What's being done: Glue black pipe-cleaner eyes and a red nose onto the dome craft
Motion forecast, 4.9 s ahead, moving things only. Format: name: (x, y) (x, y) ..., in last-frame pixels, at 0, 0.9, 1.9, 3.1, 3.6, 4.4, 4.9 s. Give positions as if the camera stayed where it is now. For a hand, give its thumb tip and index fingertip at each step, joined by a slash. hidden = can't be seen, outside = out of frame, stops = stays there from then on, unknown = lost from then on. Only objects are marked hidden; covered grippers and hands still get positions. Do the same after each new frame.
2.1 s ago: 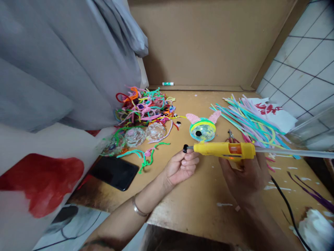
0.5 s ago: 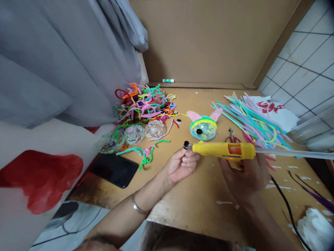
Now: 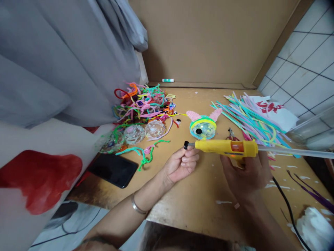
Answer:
yellow hot glue gun: (234, 148) (263, 166) (266, 170) stops
black pipe-cleaner eye: (186, 145) (198, 149) (210, 142) (220, 135) (214, 133) (209, 132) (208, 132)
left hand: (191, 148)/(185, 151) (199, 149)/(195, 155) (209, 140)/(204, 150) (208, 143)/(199, 138) (208, 142)/(199, 127) (201, 138)/(197, 128) (201, 138)/(197, 129)
right hand: (225, 152)/(233, 141) (253, 169)/(268, 174) (210, 146)/(208, 147) (222, 136)/(222, 140) (217, 133)/(217, 134) (211, 133)/(212, 134) (211, 133)/(211, 134)

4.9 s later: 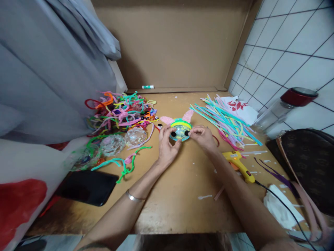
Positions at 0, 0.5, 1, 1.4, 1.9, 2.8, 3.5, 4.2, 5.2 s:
right hand: (189, 133)/(189, 135) (189, 134)/(189, 135) (189, 134)/(188, 135) (189, 134)/(189, 136) (189, 134)/(189, 136) (188, 135)/(189, 137) (185, 135)/(187, 127) stops

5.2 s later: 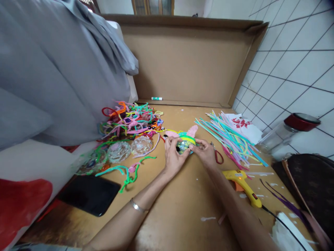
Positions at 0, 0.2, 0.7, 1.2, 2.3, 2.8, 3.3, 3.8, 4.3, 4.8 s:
right hand: (190, 145)/(192, 141) (192, 146)/(192, 140) (189, 147)/(192, 140) (189, 147)/(192, 140) (189, 147)/(192, 141) (189, 147)/(194, 142) (189, 147)/(195, 143) (190, 147)/(195, 143) (196, 155)/(198, 145) (231, 183)/(244, 183)

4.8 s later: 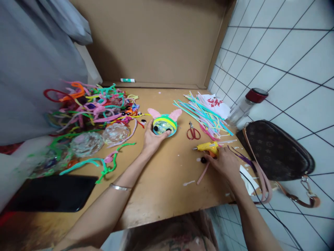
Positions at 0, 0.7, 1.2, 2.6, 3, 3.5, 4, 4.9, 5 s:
yellow hot glue gun: (211, 148) (198, 121) (193, 123) (192, 123) (204, 126) (215, 149) stops
right hand: (207, 153)/(217, 151) (195, 127)/(199, 123) (192, 130)/(195, 123) (192, 131)/(193, 129) (199, 133)/(206, 132) (214, 154)/(222, 156) (173, 130)/(178, 122) stops

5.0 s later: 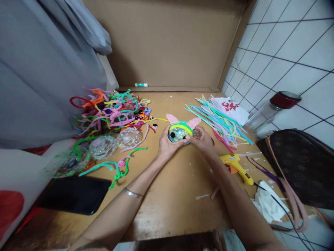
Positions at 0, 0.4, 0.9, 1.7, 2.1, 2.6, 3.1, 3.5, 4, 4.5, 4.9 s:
right hand: (184, 138)/(189, 129) (184, 137)/(189, 129) (184, 138)/(190, 130) (184, 137)/(190, 130) (185, 137)/(188, 128) (183, 140)/(188, 128) (185, 140)/(188, 128) (183, 139)/(188, 128) (184, 139)/(188, 127) (185, 140)/(193, 136) (186, 140)/(188, 138)

